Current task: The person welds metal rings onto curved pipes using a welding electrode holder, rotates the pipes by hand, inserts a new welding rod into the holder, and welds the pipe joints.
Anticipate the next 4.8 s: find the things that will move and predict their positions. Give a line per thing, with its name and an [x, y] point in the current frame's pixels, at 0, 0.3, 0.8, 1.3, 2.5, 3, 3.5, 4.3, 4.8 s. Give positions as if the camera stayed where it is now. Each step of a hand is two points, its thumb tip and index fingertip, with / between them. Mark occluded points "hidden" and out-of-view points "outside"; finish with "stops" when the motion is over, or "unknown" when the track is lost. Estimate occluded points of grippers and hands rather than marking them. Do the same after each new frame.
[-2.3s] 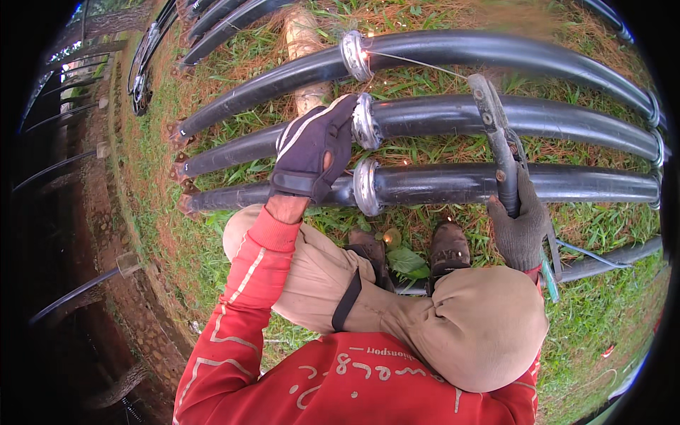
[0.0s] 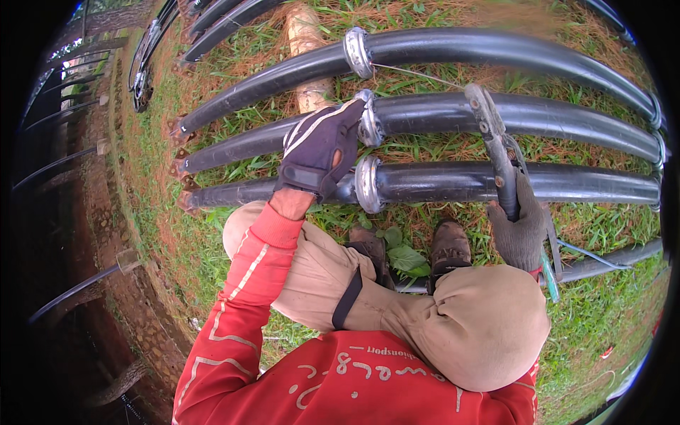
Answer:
welding electrode holder with rod: [497, 149] [497, 153] [464, 168] [481, 152] stops
right hand: [495, 207]/[510, 170] [498, 207]/[512, 171] [505, 203]/[511, 172] [508, 201]/[517, 170] [487, 201]/[500, 193] [491, 200]/[499, 184] [489, 200]/[498, 181] [488, 198]/[500, 189] [486, 197]/[498, 187]

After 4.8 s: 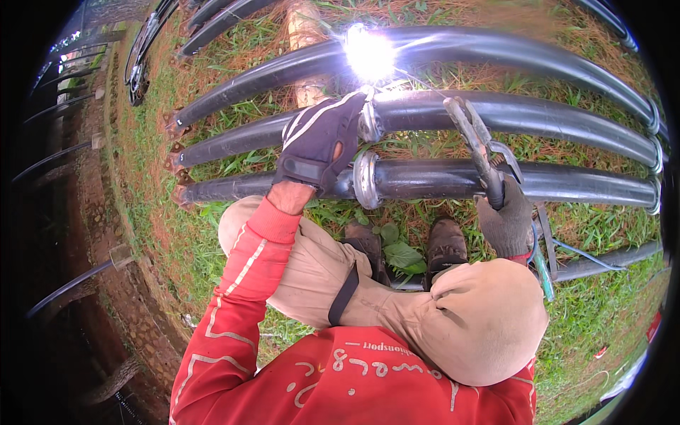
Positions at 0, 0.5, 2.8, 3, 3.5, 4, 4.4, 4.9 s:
welding electrode holder with rod: [480, 151] [479, 149] [483, 149] [482, 149] [481, 149] [520, 147] [494, 146] [490, 147]
right hand: [484, 195]/[496, 185] [484, 195]/[494, 180] [480, 198]/[492, 183] [479, 199]/[492, 186] [478, 198]/[490, 184] [499, 195]/[510, 189] [488, 198]/[497, 188] [485, 197]/[494, 187]

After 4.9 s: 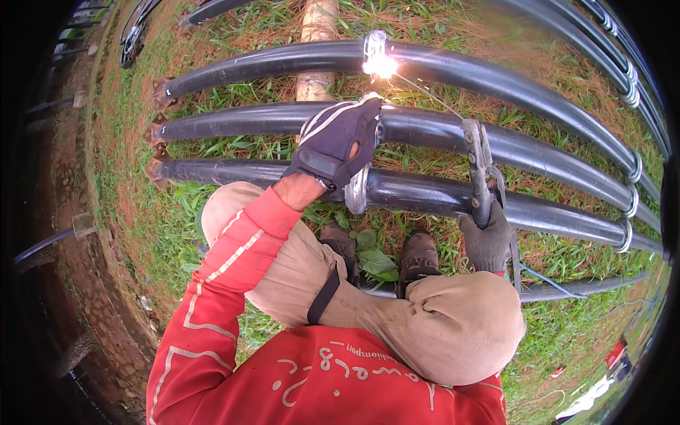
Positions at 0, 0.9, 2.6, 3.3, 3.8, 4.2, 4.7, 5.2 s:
welding electrode holder with rod: [479, 172] [587, 111] [409, 62] [415, 60] [404, 53] [414, 54] [414, 55] [411, 48]
short thin metal filler rod: hidden [307, 77] hidden [332, 67] [349, 62] stops
left hand: [369, 126]/[375, 108] [318, 98]/[321, 94] [367, 99]/[374, 98] [337, 89]/[337, 80] [350, 85]/[352, 80] [351, 81]/[356, 79] [349, 80]/[355, 75] [359, 80]/[362, 75]
right hand: [468, 217]/[477, 209] [571, 215]/[598, 174] [442, 140]/[454, 77] [452, 134]/[459, 71] [439, 130]/[451, 66] [447, 131]/[465, 73] [446, 131]/[464, 74] [447, 130]/[456, 68]

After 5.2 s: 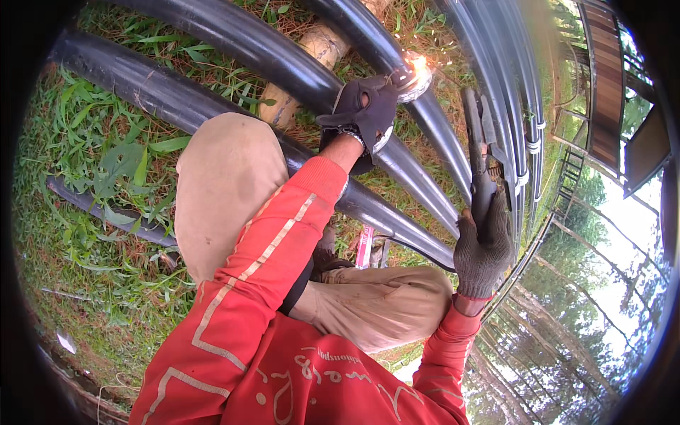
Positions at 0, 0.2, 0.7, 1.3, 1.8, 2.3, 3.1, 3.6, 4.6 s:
left hand: [382, 89]/[392, 90] [378, 82]/[387, 84] [383, 83]/[395, 86] [379, 84]/[388, 90] [383, 83]/[392, 85] [383, 81]/[392, 85] [383, 82]/[394, 81] [378, 87]/[393, 87] [369, 83]/[382, 86]
right hand: [466, 214]/[494, 192] [467, 211]/[496, 189] [465, 212]/[493, 191] [464, 211]/[491, 189] [466, 210]/[495, 189] [466, 210]/[494, 188] [465, 211]/[492, 188] [466, 209]/[495, 186] [473, 224]/[502, 206]

